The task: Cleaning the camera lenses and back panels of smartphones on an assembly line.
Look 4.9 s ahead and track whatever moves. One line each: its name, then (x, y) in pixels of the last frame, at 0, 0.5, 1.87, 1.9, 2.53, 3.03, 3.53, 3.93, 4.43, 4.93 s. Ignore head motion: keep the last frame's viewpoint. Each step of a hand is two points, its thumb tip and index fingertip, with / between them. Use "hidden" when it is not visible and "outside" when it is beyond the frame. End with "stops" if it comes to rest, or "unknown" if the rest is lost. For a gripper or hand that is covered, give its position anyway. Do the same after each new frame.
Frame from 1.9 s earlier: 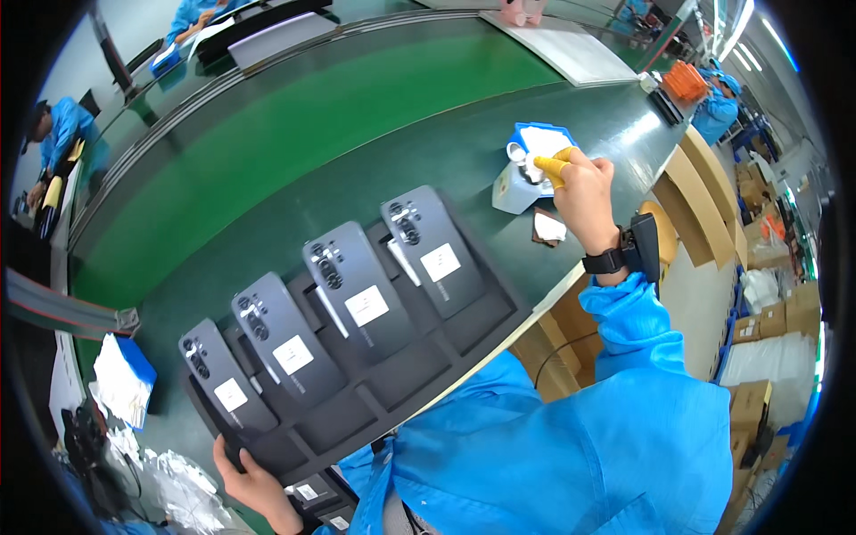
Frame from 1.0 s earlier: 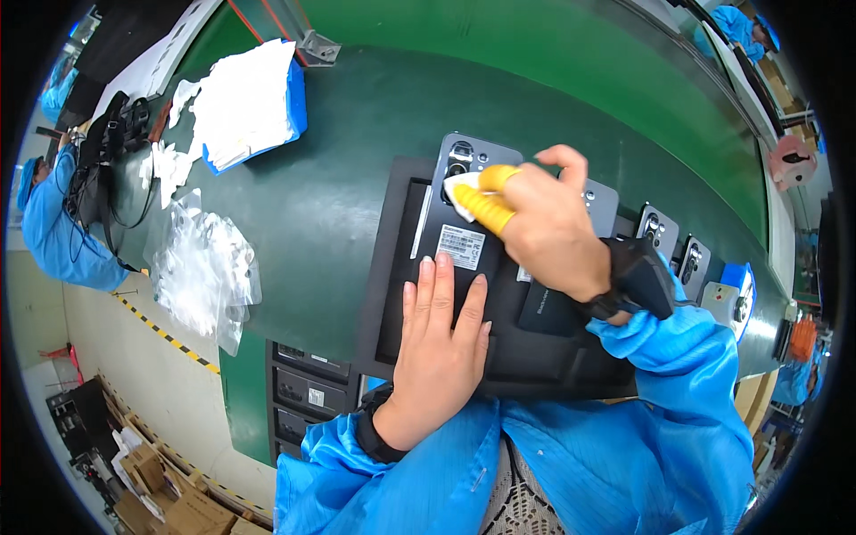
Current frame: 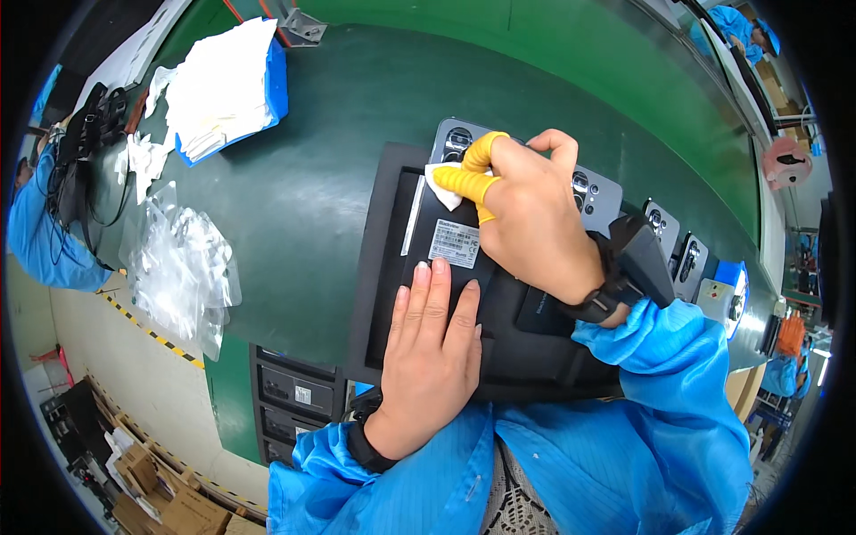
white cleaning wipe: (443, 185) (453, 189) (457, 139) (447, 158) (456, 150) (450, 121) (465, 175) (464, 156) (478, 131) (467, 120)
right hand: (484, 197)/(461, 189) (491, 209)/(466, 193) (473, 158)/(479, 156) (469, 170)/(475, 167) (477, 188)/(476, 180) (470, 158)/(471, 151) (484, 195)/(478, 185) (480, 170)/(478, 163) (490, 151)/(489, 146) (480, 139)/(462, 134)

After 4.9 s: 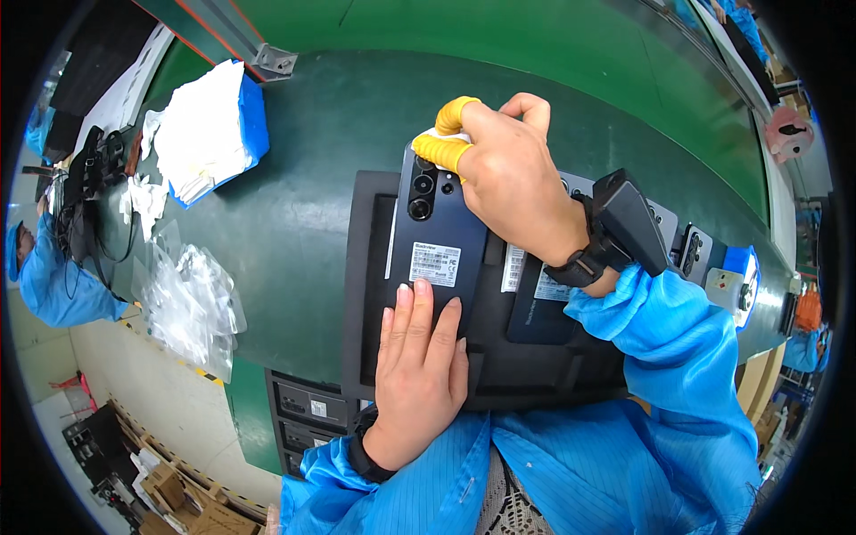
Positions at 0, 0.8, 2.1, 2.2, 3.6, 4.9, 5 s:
white cleaning wipe: (435, 138) (420, 182) (449, 167) (448, 165) (503, 183) (479, 263) (464, 292)
left hand: (455, 344)/(453, 301) (456, 346)/(453, 304) (455, 344)/(454, 303) (454, 344)/(452, 303) (451, 346)/(449, 303) (330, 332)/(323, 306) (330, 332)/(324, 305)
right hand: (451, 155)/(432, 153) (461, 191)/(423, 187) (475, 195)/(479, 195) (474, 188)/(478, 189) (528, 211)/(512, 188) (524, 275)/(482, 266) (511, 295)/(470, 294)

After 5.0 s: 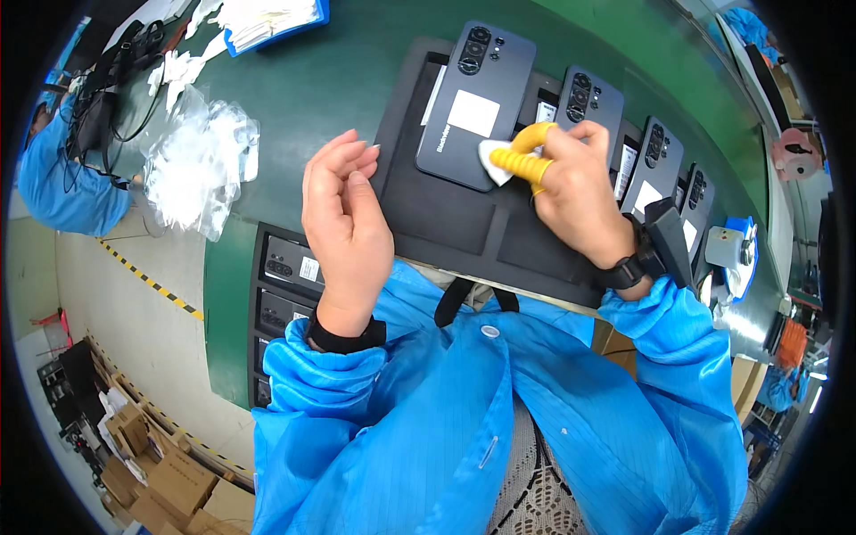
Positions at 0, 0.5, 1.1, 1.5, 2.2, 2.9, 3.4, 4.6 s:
white cleaning wipe: (494, 160) (542, 162) (567, 213) (542, 218) (649, 236) (651, 255) (672, 270) (646, 280)
left hand: (353, 172)/(356, 139) (383, 168)/(403, 136) (418, 170)/(410, 138) (415, 168)/(407, 134) (535, 249)/(554, 226) (550, 262)/(578, 266) (583, 277)/(583, 259) (576, 274)/(581, 259)
right hand: (537, 173)/(500, 160) (578, 174)/(541, 158) (575, 231)/(559, 221) (536, 238)/(538, 236) (645, 250)/(636, 228) (629, 273)/(626, 272) (647, 289)/(645, 282) (610, 298)/(610, 295)

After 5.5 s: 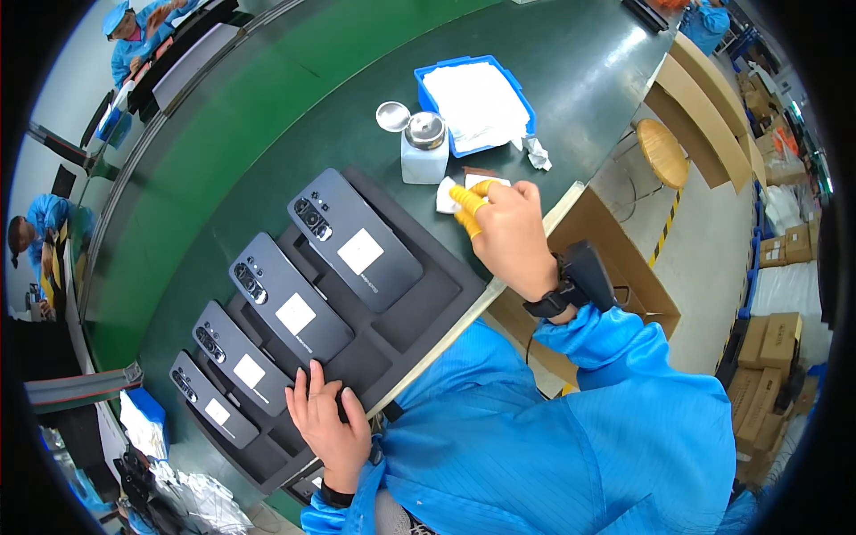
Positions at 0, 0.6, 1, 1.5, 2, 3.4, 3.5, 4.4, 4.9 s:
white cleaning wipe: (487, 182) (482, 184) (513, 160) (448, 115) (380, 188) (325, 225) (326, 224) (460, 120) (314, 220)
left hand: (346, 394)/(338, 387) (383, 410)/(353, 399) (380, 407)/(353, 402) (398, 422)/(360, 412) (447, 378)/(410, 330) (440, 380)/(413, 338) stops
right hand: (476, 217)/(466, 201) (506, 202)/(499, 192) (538, 181)/(517, 159) (480, 127)/(459, 114) (425, 186)/(378, 184) (347, 213)/(326, 219) (347, 211)/(327, 217) (494, 143)/(464, 116) (348, 221)/(325, 218)

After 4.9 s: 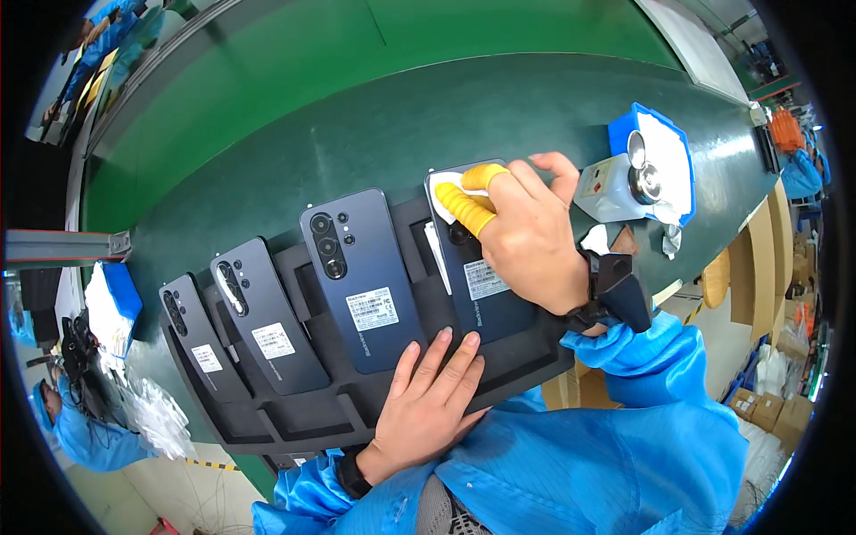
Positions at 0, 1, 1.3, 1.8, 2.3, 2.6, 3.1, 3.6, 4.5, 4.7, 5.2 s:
white cleaning wipe: (444, 193) (482, 192) (459, 206) (458, 248) (498, 204) (455, 209) (479, 183) (338, 264) (351, 213) (347, 220) (372, 249)
right hand: (483, 216)/(460, 198) (511, 209)/(493, 198) (506, 214)/(463, 200) (496, 266)/(467, 243) (521, 224)/(511, 209) (486, 220)/(460, 206) (517, 193)/(479, 175) (377, 274)/(346, 264) (376, 232)/(373, 226) (377, 251)/(369, 241) (402, 256)/(380, 249)

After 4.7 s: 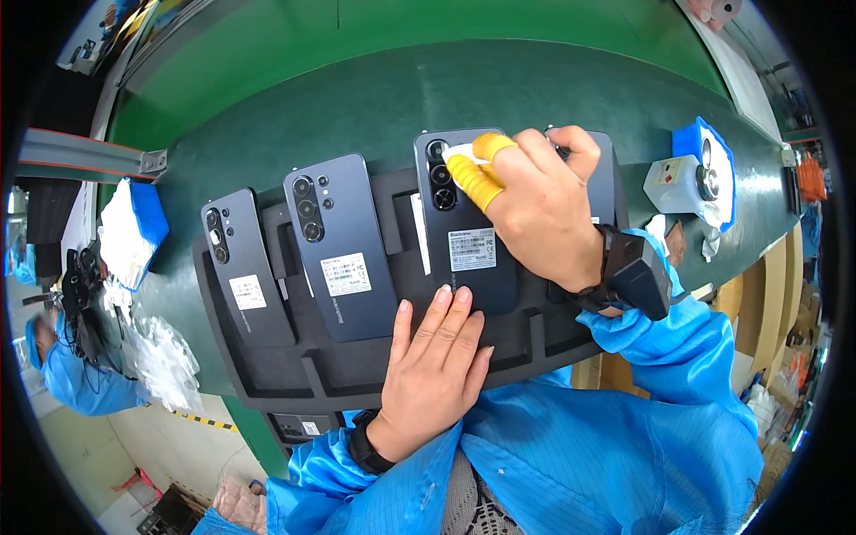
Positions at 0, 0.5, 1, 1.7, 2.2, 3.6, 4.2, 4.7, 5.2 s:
white cleaning wipe: (457, 158) (479, 191) (442, 195) (438, 198) (462, 206) (468, 210) (445, 175) (461, 167) (448, 136)
right hand: (483, 193)/(477, 182) (508, 203)/(487, 192) (473, 209)/(454, 199) (479, 204)/(437, 188) (494, 218)/(468, 205) (491, 232)/(481, 215) (481, 186)/(458, 176) (485, 178)/(474, 168) (465, 165)/(467, 160)

